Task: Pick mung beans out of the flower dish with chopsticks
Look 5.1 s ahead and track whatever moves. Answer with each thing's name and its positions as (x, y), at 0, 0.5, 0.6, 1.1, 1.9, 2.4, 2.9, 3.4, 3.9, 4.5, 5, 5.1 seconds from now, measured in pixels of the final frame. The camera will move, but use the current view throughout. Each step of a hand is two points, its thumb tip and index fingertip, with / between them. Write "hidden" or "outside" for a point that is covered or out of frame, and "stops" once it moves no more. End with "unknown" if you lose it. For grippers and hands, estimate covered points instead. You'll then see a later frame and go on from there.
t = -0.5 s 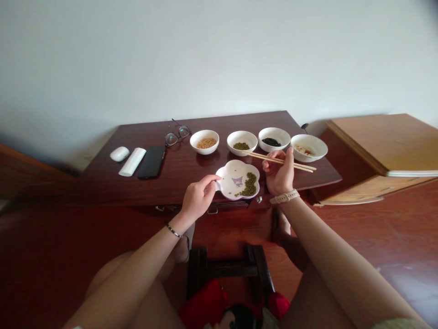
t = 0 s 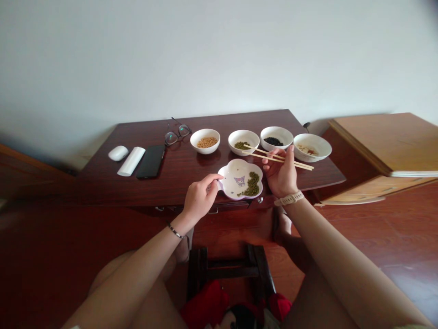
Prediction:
pair of wooden chopsticks: (282, 160) (283, 160) (283, 161) (286, 165) (287, 166) (286, 165) (283, 168) (285, 165) (287, 161) (294, 142) stops
right hand: (294, 142)/(275, 155) (295, 140)/(275, 157) (295, 140)/(277, 158) (285, 146)/(274, 167) (289, 145)/(275, 167) (285, 146)/(275, 169) (278, 149)/(273, 171) (286, 143)/(280, 165) (290, 139)/(284, 161) (301, 122)/(288, 141) (296, 122)/(281, 138) (299, 122)/(283, 138)

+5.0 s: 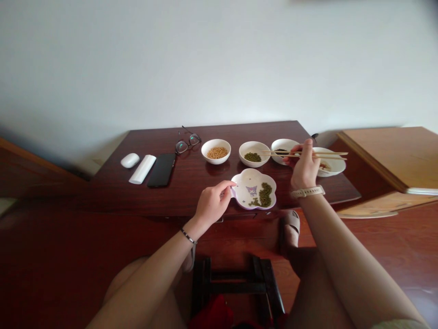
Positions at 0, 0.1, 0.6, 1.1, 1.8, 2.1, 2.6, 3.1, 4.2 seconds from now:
pair of wooden chopsticks: (305, 154) (306, 155) (299, 169) (297, 175) (298, 176) (295, 178) (297, 176) stops
right hand: (311, 137)/(294, 152) (314, 137)/(297, 152) (293, 153)/(285, 175) (292, 157)/(287, 179) (292, 160)/(286, 178) (290, 161)/(285, 179) (292, 161)/(287, 179) (291, 162)/(286, 179) (293, 159)/(288, 177)

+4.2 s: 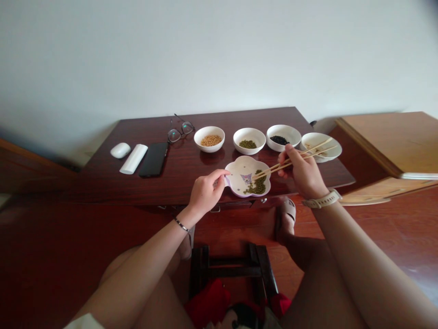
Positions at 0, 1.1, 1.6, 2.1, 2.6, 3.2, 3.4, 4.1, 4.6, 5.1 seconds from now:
flower-shaped dish: (248, 176) (233, 178) (232, 176) (227, 175) (224, 175) (220, 176) (223, 176) stops
pair of wooden chopsticks: (292, 160) (328, 174) (283, 160) (263, 153) (252, 149) (292, 164) (324, 161) (279, 163) stops
white bowl of green mung beans: (249, 141) (249, 141) (249, 141) (249, 141) (249, 142) (259, 156) stops
left hand: (223, 177)/(230, 175) (209, 178)/(217, 175) (208, 176)/(215, 173) (203, 175)/(210, 172) (199, 176)/(207, 173) (196, 179)/(203, 176) (198, 180)/(205, 177) (200, 182)/(207, 177) stops
right hand: (287, 143)/(281, 163) (313, 138)/(298, 147) unknown

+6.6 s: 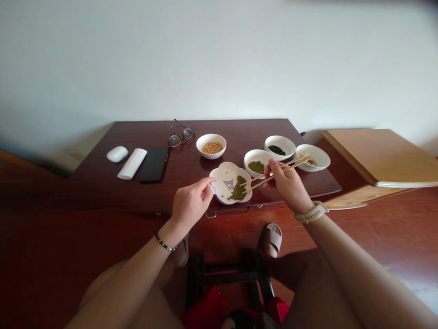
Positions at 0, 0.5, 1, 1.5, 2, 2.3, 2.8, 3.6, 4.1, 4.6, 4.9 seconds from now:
flower-shaped dish: (231, 183) (231, 183) (231, 182) (230, 183) (226, 178) (225, 176) (222, 171) (219, 165) (221, 165) (225, 168) (225, 171)
pair of wooden chopsticks: (280, 171) (274, 172) (280, 170) (313, 156) (315, 157) (319, 157) (319, 158) (317, 159) (318, 158) (289, 167) (279, 171)
left hand: (207, 187)/(214, 181) (207, 186)/(213, 180) (207, 186)/(213, 180) (207, 186)/(213, 181) (203, 184)/(210, 178) (201, 183)/(207, 176) (197, 178)/(202, 170) (195, 174)/(201, 167) (198, 174)/(203, 166) (201, 176)/(207, 169) (201, 177)/(208, 170)
right hand: (269, 158)/(267, 175) (272, 156)/(269, 172) (283, 152)/(275, 170) (315, 137)/(299, 156) (308, 140)/(298, 154) (314, 139)/(300, 156) (320, 138)/(305, 156) (317, 140)/(303, 157) (323, 137)/(304, 156) (291, 146)/(279, 165) (271, 155)/(266, 171)

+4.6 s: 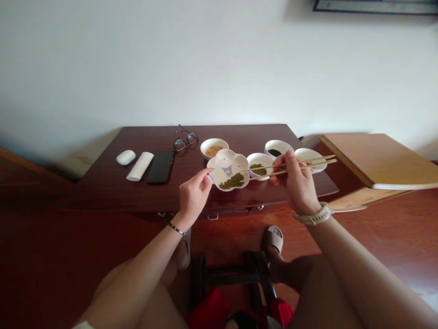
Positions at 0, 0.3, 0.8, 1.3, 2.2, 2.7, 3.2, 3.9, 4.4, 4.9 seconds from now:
pair of wooden chopsticks: (288, 168) (279, 172) (273, 171) (267, 173) (306, 156) (297, 163) (277, 171) (274, 171) (289, 165) (317, 159)
right hand: (289, 150)/(279, 167) (271, 157)/(267, 173) (272, 155)/(267, 171) (264, 158)/(262, 174) (307, 140)/(300, 155) (295, 145)/(288, 161) (265, 159)/(264, 174) (274, 155)/(270, 171) (289, 149)/(285, 164) (317, 144)/(307, 157)

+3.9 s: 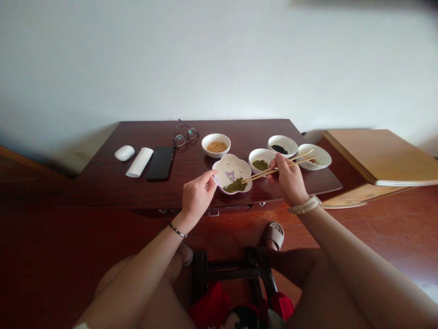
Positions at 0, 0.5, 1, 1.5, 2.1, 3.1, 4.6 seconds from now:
pair of wooden chopsticks: (278, 167) (293, 161) (322, 154) (281, 169) (276, 169) (278, 168) (309, 158)
right hand: (278, 151)/(273, 167) (293, 144)/(288, 160) (323, 138)/(311, 153) (272, 154)/(270, 169) (271, 155)/(269, 171) (275, 153)/(272, 168) (310, 140)/(301, 156)

